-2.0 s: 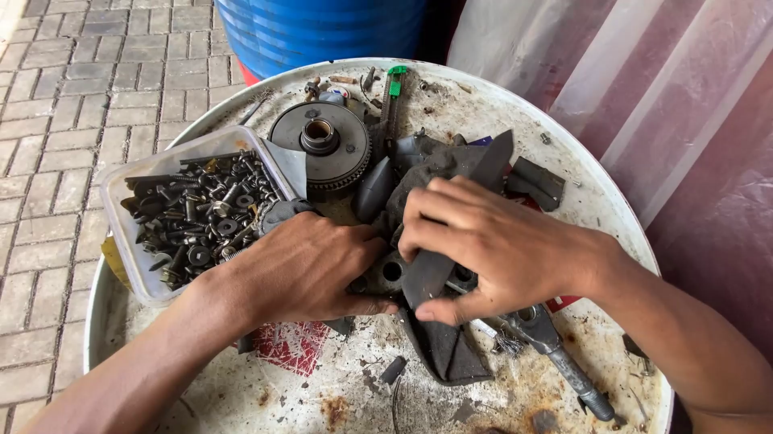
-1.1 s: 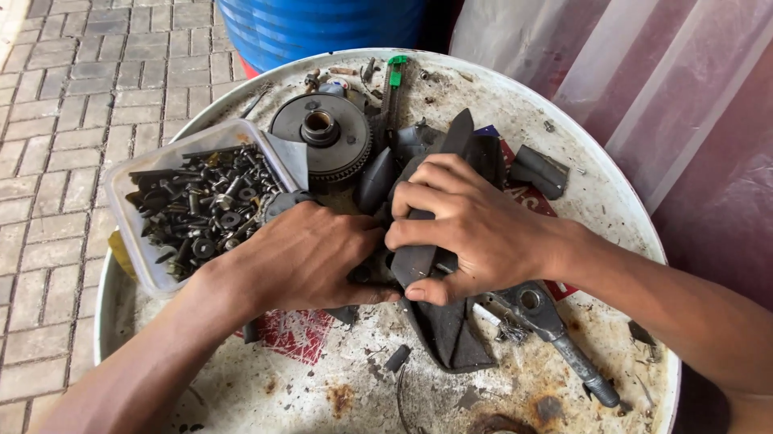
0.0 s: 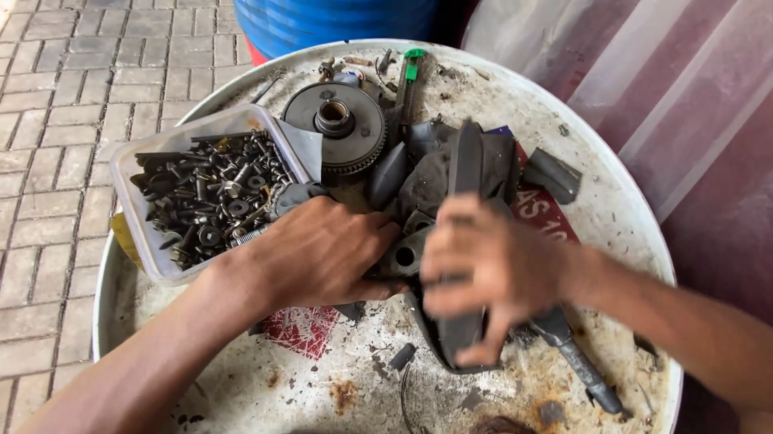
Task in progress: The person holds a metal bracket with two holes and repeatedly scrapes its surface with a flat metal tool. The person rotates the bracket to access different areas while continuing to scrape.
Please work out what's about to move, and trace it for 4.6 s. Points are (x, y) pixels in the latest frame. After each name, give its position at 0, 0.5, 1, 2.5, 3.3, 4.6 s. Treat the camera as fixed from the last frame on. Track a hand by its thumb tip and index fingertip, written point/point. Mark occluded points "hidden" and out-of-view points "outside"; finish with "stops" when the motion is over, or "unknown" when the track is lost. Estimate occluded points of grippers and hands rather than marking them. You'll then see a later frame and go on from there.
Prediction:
dark flat-handled wire brush: (463, 239) (481, 173) (463, 221) (479, 170) (458, 231) (478, 184)
left hand: (408, 295)/(355, 261) (402, 307)/(349, 261) (408, 304)/(353, 260) (397, 316)/(347, 259) (400, 306)/(353, 261) (394, 321)/(351, 263)
right hand: (457, 366)/(441, 304) (454, 266)/(454, 223) (445, 333)/(433, 279) (449, 257)/(446, 213) (435, 358)/(427, 294) (441, 269)/(438, 221)

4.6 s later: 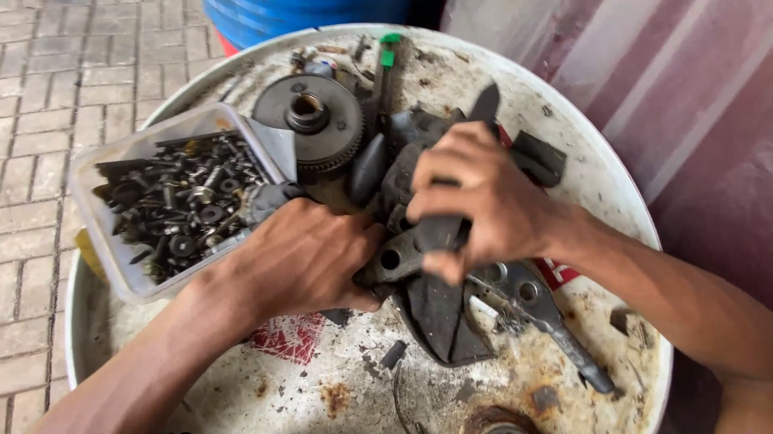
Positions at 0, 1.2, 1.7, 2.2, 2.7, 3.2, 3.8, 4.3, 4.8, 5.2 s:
dark flat-handled wire brush: (460, 175) (435, 235) (467, 152) (444, 221) (447, 211) (465, 168) (453, 203) (465, 168) (436, 253) (441, 231)
flat metal bracket with holes: (408, 252) (395, 256) (410, 241) (395, 247) (400, 245) (409, 240) (402, 244) (408, 246) (395, 259) (395, 244)
left hand: (384, 317)/(336, 262) (387, 296)/(340, 267) (403, 285)/(340, 268) (384, 301)/(333, 257) (387, 296)/(335, 257) (391, 302)/(330, 261) (393, 301)/(340, 251) (391, 297)/(336, 260) (385, 304)/(332, 273) (390, 293)/(335, 255)
right hand: (426, 266)/(422, 214) (436, 373)/(413, 314) (437, 234)/(435, 193) (429, 351)/(409, 287) (439, 326)/(422, 265) (433, 253)/(432, 211) (447, 325)/(424, 257) (438, 260)/(436, 213) (462, 408)/(421, 329) (443, 364)/(423, 297)

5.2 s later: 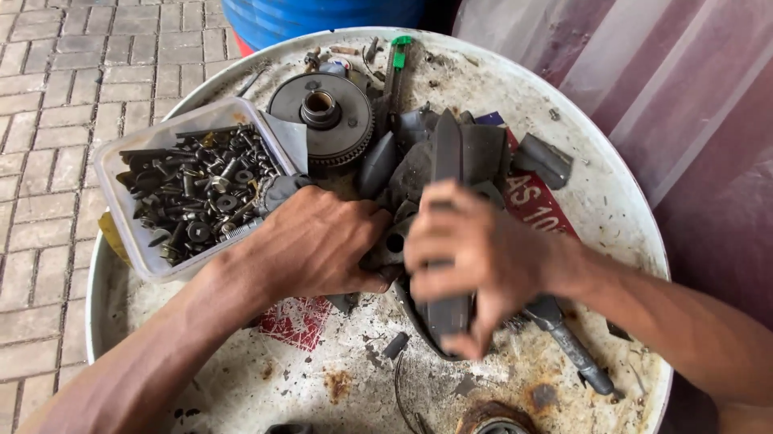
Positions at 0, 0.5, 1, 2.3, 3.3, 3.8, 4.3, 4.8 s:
dark flat-handled wire brush: (447, 227) (481, 153) (527, 130) (514, 240) (482, 227) (459, 208) (453, 207) (481, 233)
flat metal bracket with holes: (401, 241) (415, 234) (428, 228) (416, 236) (422, 233) stops
left hand: (394, 289)/(343, 249) (392, 297)/(340, 252) (388, 297)/(332, 257) (404, 281)/(346, 246) (393, 294)/(336, 251) (401, 294)/(345, 266) (396, 273)/(381, 224) (398, 290)/(379, 218)
right hand: (444, 354)/(426, 291) (449, 225)/(451, 191) (523, 144)/(501, 130) (486, 272)/(441, 186) (490, 268)/(456, 202) (469, 246)/(428, 180) (472, 244)/(432, 175) (501, 278)/(466, 198)

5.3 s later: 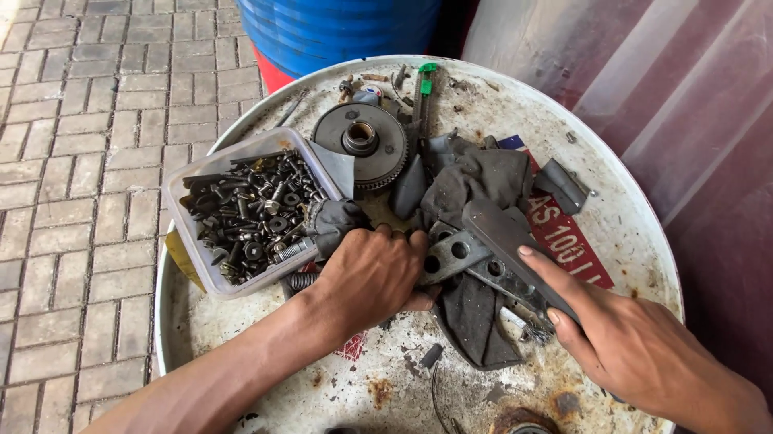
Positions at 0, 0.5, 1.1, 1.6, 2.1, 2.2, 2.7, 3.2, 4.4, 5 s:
dark flat-handled wire brush: (534, 268) (480, 225) (549, 109) (493, 214) (482, 233) (487, 204) (499, 208) (495, 301) (495, 243) (493, 274)
flat metal bracket with holes: (459, 251) (457, 251) (461, 248) (457, 251) (454, 260) (458, 260) (459, 258) (438, 269) (457, 267) (452, 269)
left hand: (434, 304)/(415, 229) (439, 305)/(393, 270) (433, 306)/(383, 277) (432, 300)/(390, 263) (432, 304)/(395, 269) (434, 308)/(400, 266) (435, 305)/(397, 263) (437, 304)/(403, 256) (427, 317)/(395, 267) (423, 318)/(397, 271)
right hand: (552, 323)/(526, 246) (498, 259)/(469, 196) (565, 130)/(558, 96) (459, 198)/(490, 205) (450, 219)/(479, 215) (455, 193)/(490, 199) (476, 182)/(500, 197) (461, 281)/(492, 272) (469, 222)/(498, 229) (468, 251)/(496, 250)

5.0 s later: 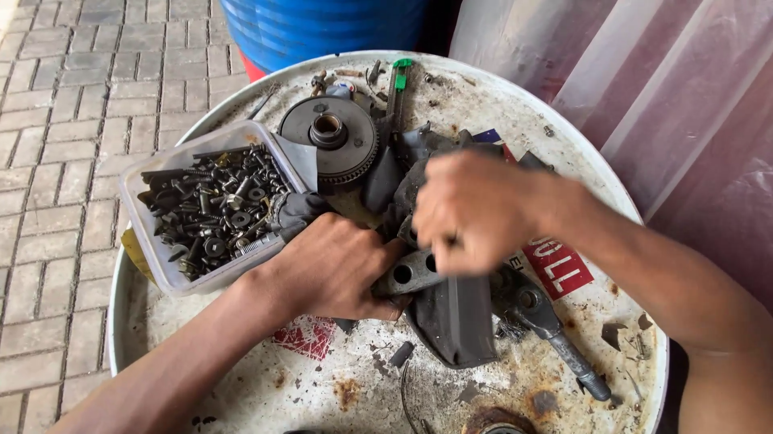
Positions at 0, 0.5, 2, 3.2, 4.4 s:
dark flat-handled wire brush: (465, 268) (464, 244) (463, 288) (472, 178) (452, 222)
left hand: (395, 316)/(371, 268) (396, 322)/(369, 268) (405, 310)/(361, 274) (405, 311)/(369, 273) (410, 317)/(342, 287)
right hand: (439, 245)/(468, 243) (438, 220)/(468, 214) (441, 273)/(457, 264) (430, 228)/(427, 226) (435, 300)/(445, 266)

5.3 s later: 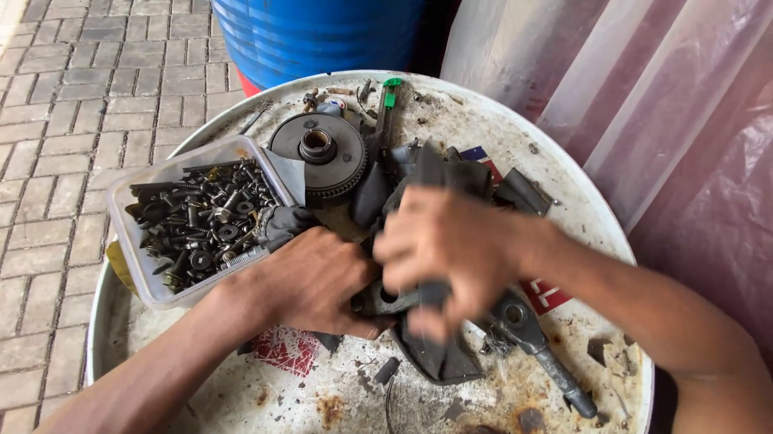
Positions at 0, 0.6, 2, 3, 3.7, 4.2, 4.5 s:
dark flat-handled wire brush: (431, 235) (441, 193) (437, 198) (444, 184) (436, 214) (428, 244) (423, 252)
flat metal bracket with holes: (406, 293) (424, 279) (424, 281) (425, 280) (413, 285) (395, 286) (382, 294)
right hand: (416, 323)/(421, 291) (424, 238)/(445, 234) (418, 256)/(443, 235) (423, 241)/(444, 223) (416, 295)/(438, 261) (417, 344)/(426, 294) (413, 357)/(419, 309)

